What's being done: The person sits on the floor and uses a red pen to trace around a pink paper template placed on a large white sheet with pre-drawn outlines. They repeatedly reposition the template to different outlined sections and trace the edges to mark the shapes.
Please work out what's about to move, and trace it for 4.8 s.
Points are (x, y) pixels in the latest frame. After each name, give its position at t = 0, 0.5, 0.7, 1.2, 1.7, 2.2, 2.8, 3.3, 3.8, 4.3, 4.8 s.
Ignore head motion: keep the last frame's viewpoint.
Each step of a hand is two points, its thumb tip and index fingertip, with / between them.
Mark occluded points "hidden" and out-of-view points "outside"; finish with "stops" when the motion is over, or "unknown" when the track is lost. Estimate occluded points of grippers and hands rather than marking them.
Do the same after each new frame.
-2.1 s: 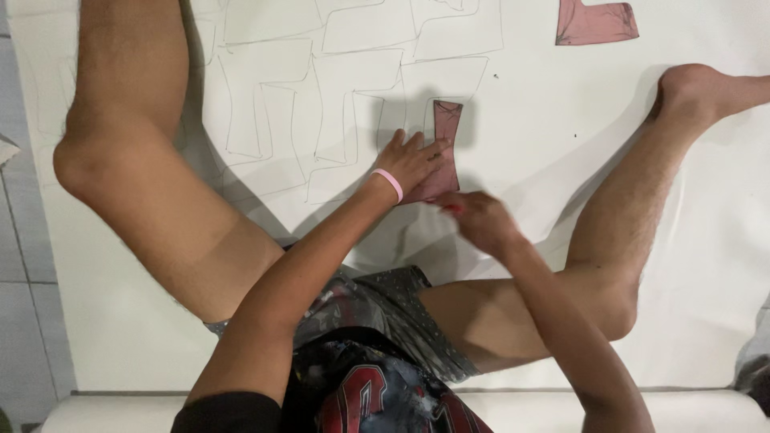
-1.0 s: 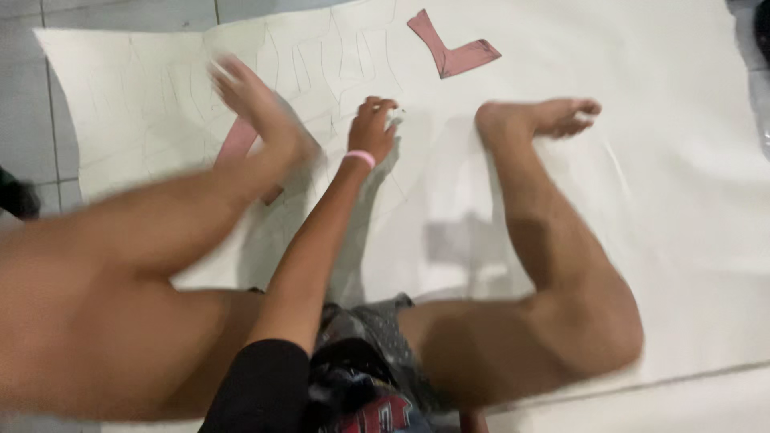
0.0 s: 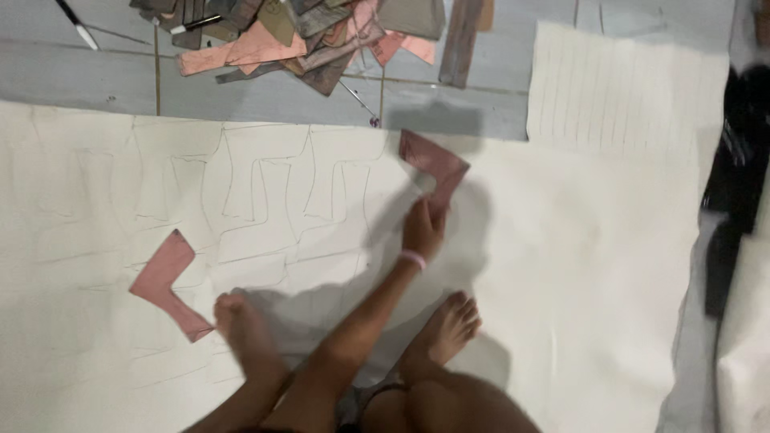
pink L-shaped paper template: (445, 167) (439, 166) (438, 165) (443, 162) (440, 160) (440, 159) (441, 159) (440, 159) (444, 162) (445, 161) (412, 156)
red pen: hidden (454, 214) (454, 212) (463, 212) (460, 211) (461, 210) (461, 211) (460, 211) (482, 184) (449, 214) (406, 158)
left hand: (450, 208)/(431, 192) (417, 222)/(393, 166) (421, 222)/(394, 167) (433, 219)/(393, 166) (432, 220)/(391, 166) (433, 220)/(391, 166) (433, 220)/(391, 166) (433, 221)/(396, 166) (450, 222)/(456, 199) (442, 226)/(451, 208) (462, 204)/(456, 177)
right hand: (477, 315)/(496, 320) (432, 243)/(450, 196) (435, 240)/(448, 195) (450, 238)/(456, 196) (444, 235)/(451, 197) (444, 234)/(451, 195) (444, 235)/(450, 196) (442, 235)/(452, 198) (480, 185)/(470, 171) (460, 221)/(446, 220) (414, 167)/(416, 163)

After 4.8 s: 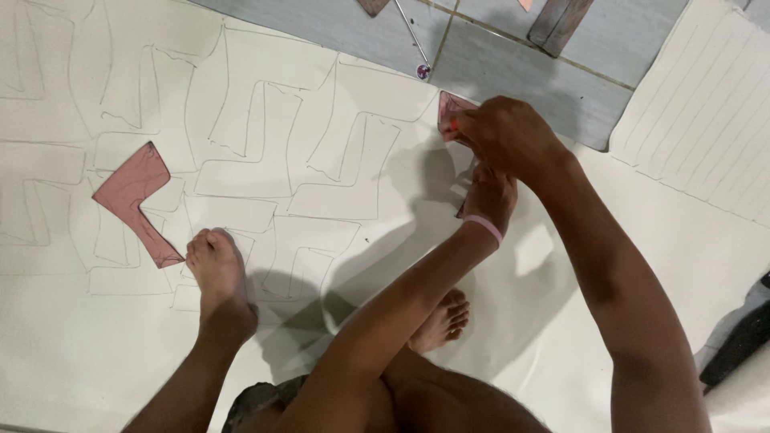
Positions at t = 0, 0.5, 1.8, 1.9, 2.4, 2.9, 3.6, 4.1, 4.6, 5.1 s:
pink L-shaped paper template: (458, 118) (463, 120) (485, 137) (485, 139) (372, 192) (414, 219) (424, 225) (425, 225) (429, 224) (431, 223)
red pen: (452, 124) (476, 89) (482, 245) (512, 244) (536, 285) (472, 255) (478, 261) (476, 263) (481, 262) (483, 260)
left hand: (496, 192)/(501, 159) (486, 183)/(495, 145) (456, 198)/(491, 158) (457, 199)/(492, 169) (389, 133)/(385, 134) (396, 232)/(422, 179) (408, 226)/(426, 197) (409, 228)/(427, 196) (409, 220)/(430, 195) (412, 222)/(431, 195)
right hand: (458, 139)/(462, 134) (470, 94)/(463, 85) (483, 247)/(480, 231) (508, 245)/(503, 230) (525, 270)/(517, 266) (445, 274)/(467, 240) (458, 268)/(476, 245) (458, 267)/(475, 244) stops

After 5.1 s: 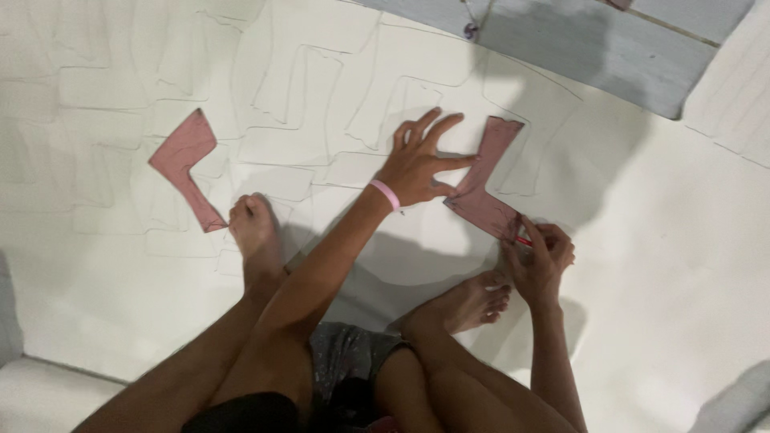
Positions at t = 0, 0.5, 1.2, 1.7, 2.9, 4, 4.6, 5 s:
pink L-shaped paper template: (470, 200) (468, 198) (468, 201) (466, 200) (464, 202) (478, 178) (470, 185) (475, 204)
red pen: (525, 242) (522, 241) (521, 245) (517, 244) (515, 248) (467, 203) (534, 133) (537, 170)
left hand: (450, 197)/(472, 168) (450, 197)/(472, 167) (451, 199)/(473, 167) (448, 199)/(470, 166) (446, 200)/(469, 169) (472, 207)/(506, 183) (494, 203)/(500, 173) (471, 173)/(493, 148)
right hand: (502, 245)/(522, 221) (501, 247)/(521, 222) (504, 247)/(523, 222) (502, 247)/(519, 223) (500, 248)/(517, 224) (473, 216)/(461, 202) (528, 137)/(523, 120) (530, 170)/(526, 155)

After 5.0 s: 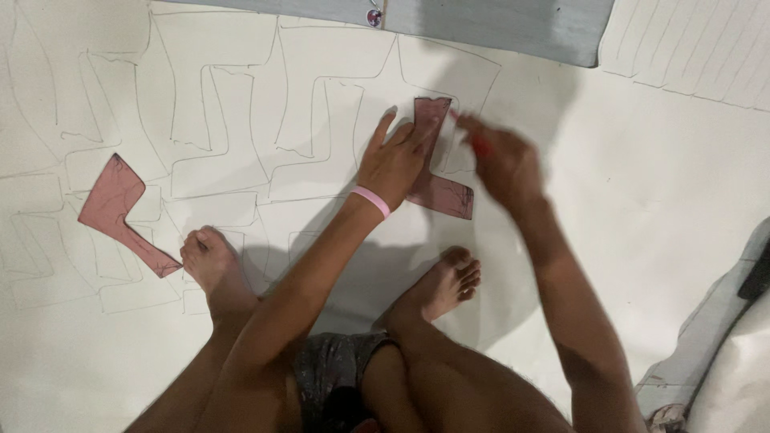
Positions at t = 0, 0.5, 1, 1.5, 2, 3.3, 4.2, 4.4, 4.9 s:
pink L-shaped paper template: (426, 183) (431, 190) (426, 191) (423, 190) (361, 81) (551, 109) stops
red pen: (474, 138) (494, 220) (441, 243) (499, 236) (545, 261) (545, 193) (549, 188) stops
left hand: (415, 154)/(431, 124) (427, 191)/(428, 191) (421, 182)/(425, 184) (420, 180)/(428, 180) (402, 128)/(381, 118) (479, 154)/(486, 112) (481, 155)/(485, 107) stops
right hand: (468, 140)/(460, 126) (495, 227)/(491, 213) (437, 246)/(434, 233) (494, 233)/(486, 229) (548, 261)/(537, 252) (517, 200)/(540, 172) (522, 195)/(545, 166) stops

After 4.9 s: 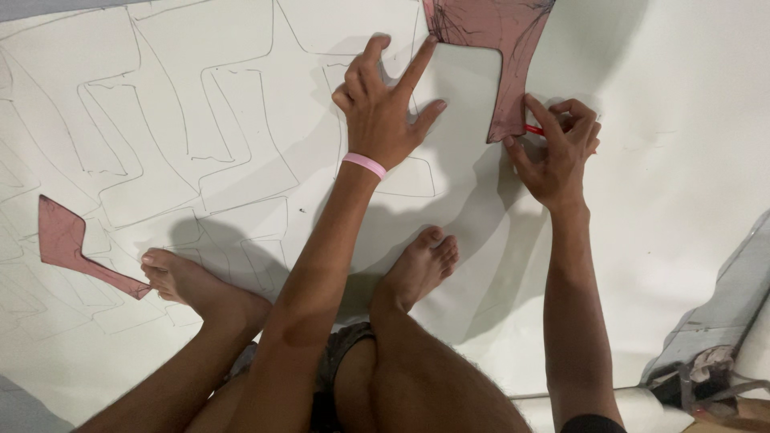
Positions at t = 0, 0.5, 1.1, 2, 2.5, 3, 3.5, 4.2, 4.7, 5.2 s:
pink L-shaped paper template: (520, 24) (520, 23) (522, 23) (519, 22) (515, 22) (515, 21) (521, 22) (523, 25) (452, 17) (496, 22)
red pen: (535, 130) (537, 129) (535, 130) (532, 133) (530, 133) (529, 133) (568, 102) (544, 95) (453, 13) outside
left hand: (442, 104)/(431, 45) (443, 103)/(432, 46) (443, 106)/(433, 47) (451, 102)/(426, 43) (485, 120)/(436, 40) (486, 128)/(496, 43) (535, 132)/(555, 91) (516, 136)/(555, 98) (530, 119)/(553, 62) (519, 122)/(540, 59)
right hand: (504, 144)/(526, 107) (507, 140)/(528, 101) (512, 141)/(530, 102) (510, 142)/(524, 104) (507, 145)/(522, 106) (508, 145)/(522, 107) (547, 112)/(537, 85) (558, 104)/(525, 94) (456, 33)/(461, 23) outside

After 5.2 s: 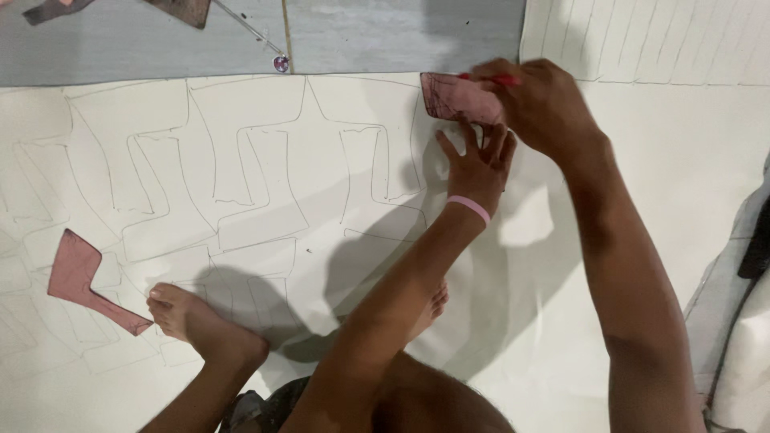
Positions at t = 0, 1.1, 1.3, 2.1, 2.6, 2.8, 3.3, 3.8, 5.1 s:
pink L-shaped paper template: (474, 102) (484, 106) (473, 100) (440, 208) stops
red pen: (493, 79) (520, 210) (551, 214) (507, 224) (506, 227) (505, 228) (503, 236) (503, 241) (501, 243)
left hand: (495, 181)/(510, 132) (470, 189)/(500, 139) (467, 166)/(480, 136) (419, 203)/(419, 158) (428, 208)/(429, 154) (428, 208)/(430, 153) (429, 209)/(435, 153) stops
right hand: (491, 87)/(483, 82) (526, 218)/(511, 201) (556, 213)/(545, 203) (482, 236)/(505, 211) (486, 234)/(504, 214) (486, 235)/(504, 214) (486, 238)/(503, 216) (486, 238)/(509, 222) (487, 239)/(504, 223)

